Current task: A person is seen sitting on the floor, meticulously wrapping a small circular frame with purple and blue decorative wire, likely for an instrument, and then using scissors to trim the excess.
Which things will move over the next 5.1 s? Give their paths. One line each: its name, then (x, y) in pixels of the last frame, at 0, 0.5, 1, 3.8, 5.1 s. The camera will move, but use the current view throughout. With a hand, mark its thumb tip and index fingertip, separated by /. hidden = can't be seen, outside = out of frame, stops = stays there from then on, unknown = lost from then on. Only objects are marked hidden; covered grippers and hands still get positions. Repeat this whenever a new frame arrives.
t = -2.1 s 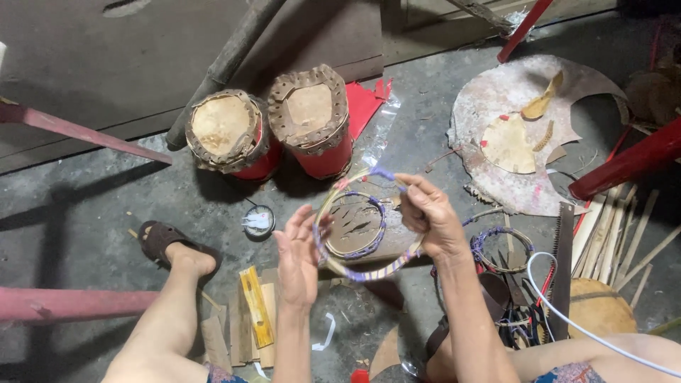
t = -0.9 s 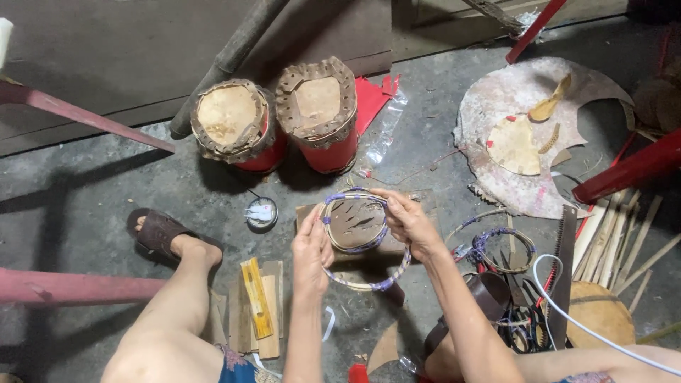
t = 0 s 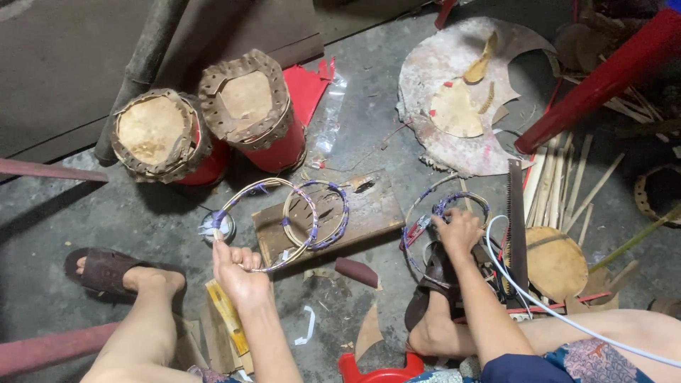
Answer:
large bamboo hoop with purple ties: (266, 226) (277, 224) (294, 223) hidden hidden
small bamboo hoop with knotted purple string: (462, 216) (431, 237) (426, 213) outside (260, 228)
curved bamboo strip with purple string: (408, 229) (420, 203) (423, 182) (240, 176) (351, 202)
left hand: (215, 243)/(216, 235) (235, 244)/(233, 235) (276, 246)/(263, 237) outside (252, 219)/(266, 204)
right hand: (437, 215)/(448, 217) (401, 252)/(417, 244) (430, 202)/(438, 198) (336, 214)/(317, 234) (368, 217)/(370, 212)

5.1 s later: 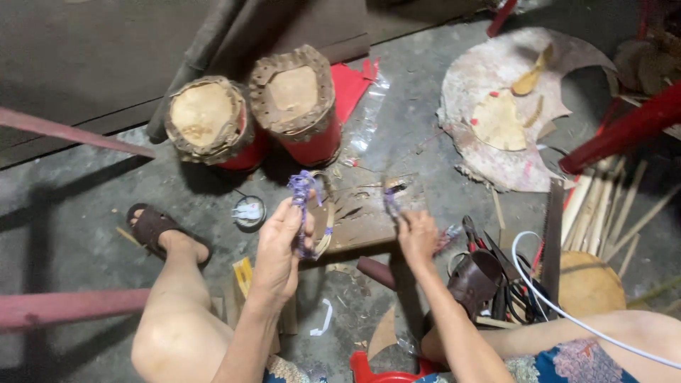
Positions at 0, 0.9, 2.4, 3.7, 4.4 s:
small bamboo hoop with knotted purple string: (312, 214) (332, 209) (365, 241) (332, 251) (332, 246)
large black-handled scissors: (508, 274) (509, 264) (389, 204) (338, 222) (334, 227)
large cut hide sheet with scraps on top: (511, 109) (511, 109) (511, 109) (501, 103) (507, 81)
left hand: (300, 205)/(313, 193) (318, 200)/(332, 187) (371, 219)/(368, 215) (322, 234)/(318, 232) (323, 230)/(320, 230)
right hand: (401, 220)/(403, 215) (526, 272)/(533, 270) (388, 213)/(390, 194) (495, 139)/(511, 134) (506, 125)/(510, 102)

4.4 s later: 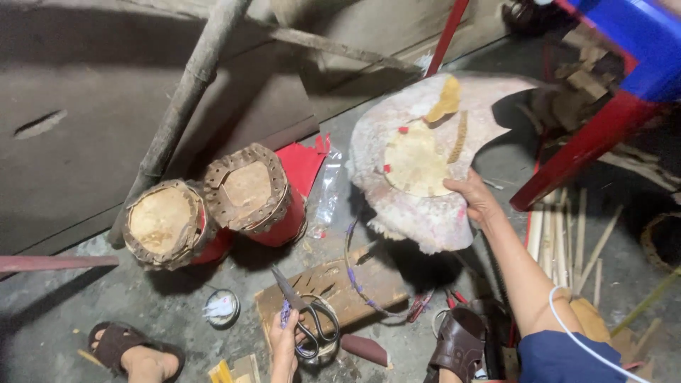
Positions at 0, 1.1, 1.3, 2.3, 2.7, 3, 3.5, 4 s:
small bamboo hoop with knotted purple string: (309, 324) (316, 313) (318, 313) (305, 326) (302, 311) (290, 308) (289, 319) (234, 300)
large black-handled scissors: (301, 312) (310, 303) (305, 301) (304, 312) (305, 285) (293, 292) (365, 318) outside
large cut hide sheet with scraps on top: (426, 157) outside outside (509, 108) stops
left hand: (296, 310)/(294, 309) (301, 303)/(300, 305) (297, 297)/(295, 300) (298, 308)/(296, 307) (298, 293)/(289, 289) (296, 310)/(281, 303) (243, 327)/(266, 308) (241, 334)/(259, 318)
right hand: (442, 184)/(442, 161) outside outside (502, 68)/(497, 74) (358, 277)/(356, 269) (313, 335)/(314, 299) (356, 342)/(348, 355) outside

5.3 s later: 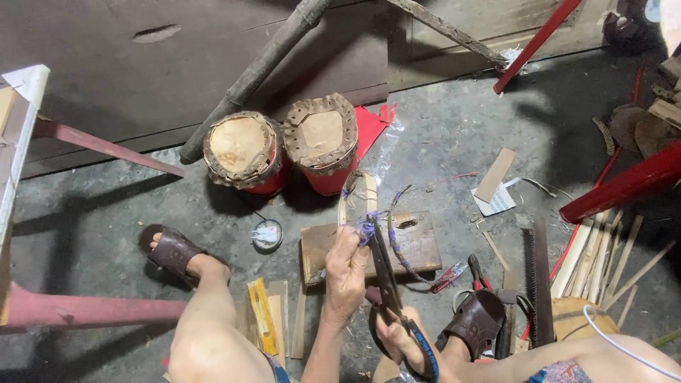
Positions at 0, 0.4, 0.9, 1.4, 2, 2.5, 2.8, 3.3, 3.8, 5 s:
small bamboo hoop with knotted purple string: (359, 207) (336, 209) (365, 227) (366, 240) (342, 228) (348, 227) (362, 237) (340, 251) (338, 245) (393, 272)
large black-handled scissors: (392, 298) (391, 298) (429, 284) (436, 281) (431, 294) (466, 295) (484, 302) (430, 253) (414, 234) (414, 234)
left hand: (364, 243)/(368, 255) (327, 230)/(328, 207) (357, 252)/(363, 225) (380, 255)/(384, 252) (358, 256)/(371, 230) (370, 256)/(383, 233) (367, 241)/(366, 223) (314, 235)/(323, 238) (316, 232)/(321, 231) (373, 253)/(373, 234)
right hand: (386, 319)/(390, 346) (387, 320)/(408, 313) (401, 308)/(445, 268) (402, 291)/(442, 287) (383, 307)/(412, 287) (391, 293)/(421, 305) (396, 283)/(416, 294) (423, 259)/(437, 257) (404, 256)/(414, 249) (401, 235)/(406, 222)

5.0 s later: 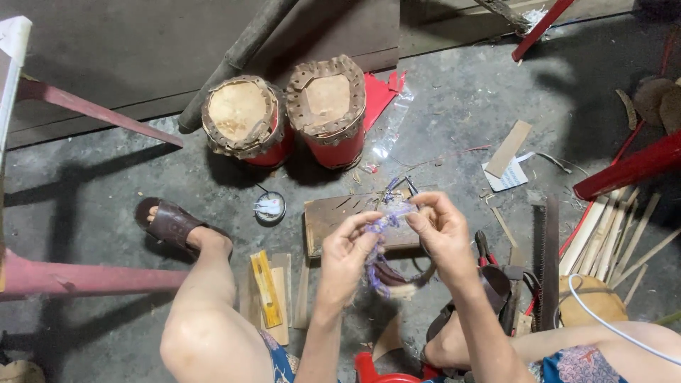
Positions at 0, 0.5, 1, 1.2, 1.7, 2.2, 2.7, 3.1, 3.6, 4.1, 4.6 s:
small bamboo hoop with knotted purple string: (400, 251) (363, 213) (392, 268) (385, 261) (400, 241) (391, 240) (400, 251) (369, 235) (361, 238) (330, 213) (315, 191)
large black-handled scissors: (415, 195) (415, 195) (415, 195) (415, 195) (415, 195) (415, 195) (415, 195) (415, 195) (415, 195) (430, 218) (427, 216)
left hand: (380, 232)/(380, 211) (380, 229)/(380, 214) (392, 257)/(401, 230) (369, 240)/(375, 214) (352, 226)/(371, 212) (328, 218)/(360, 210) (360, 229)/(377, 228) (370, 226)/(378, 216) (359, 229)/(367, 227) (336, 221)/(327, 213) (319, 219)/(303, 204)
right hand: (410, 213)/(416, 200) (402, 223)/(398, 242) (427, 210)/(425, 236) (449, 201)/(439, 213) (426, 210)/(414, 191) (429, 216)/(418, 195) (420, 225)/(423, 200) (391, 234)/(391, 227) (431, 195)/(427, 197) (418, 240)/(430, 227) (434, 240)/(448, 228)

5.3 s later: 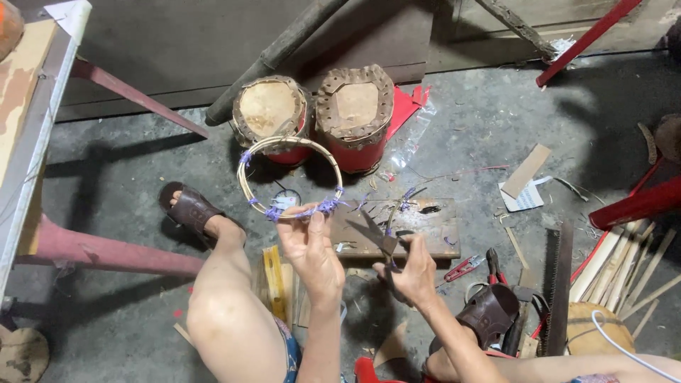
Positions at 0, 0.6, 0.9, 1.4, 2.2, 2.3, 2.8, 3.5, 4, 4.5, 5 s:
small bamboo hoop with knotted purple string: (291, 179) (328, 182) (331, 182) (389, 200) (421, 228) (423, 238) (413, 247) (453, 247) (452, 248) (423, 233) (420, 221)
large black-handled scissors: (385, 247) (400, 238) (401, 239) (441, 227) (477, 224) stops
left hand: (316, 213)/(303, 208) (357, 218)/(347, 215) (357, 218)/(349, 213) (382, 237)/(371, 199) (398, 245)/(398, 217) (393, 239)/(396, 211) (368, 227)/(380, 211) (430, 280)/(438, 274) (420, 271)/(440, 288) (362, 235)/(387, 234) (377, 228)/(397, 214)
right hand: (375, 265)/(403, 243) (375, 261)/(409, 248) (374, 260)/(406, 261) (427, 238)/(450, 237) (482, 206)/(461, 177) (456, 216)/(452, 185) (439, 224)/(424, 220) (455, 225)/(454, 240) (463, 230)/(449, 234) (484, 226)/(450, 224) (436, 261)/(425, 268)

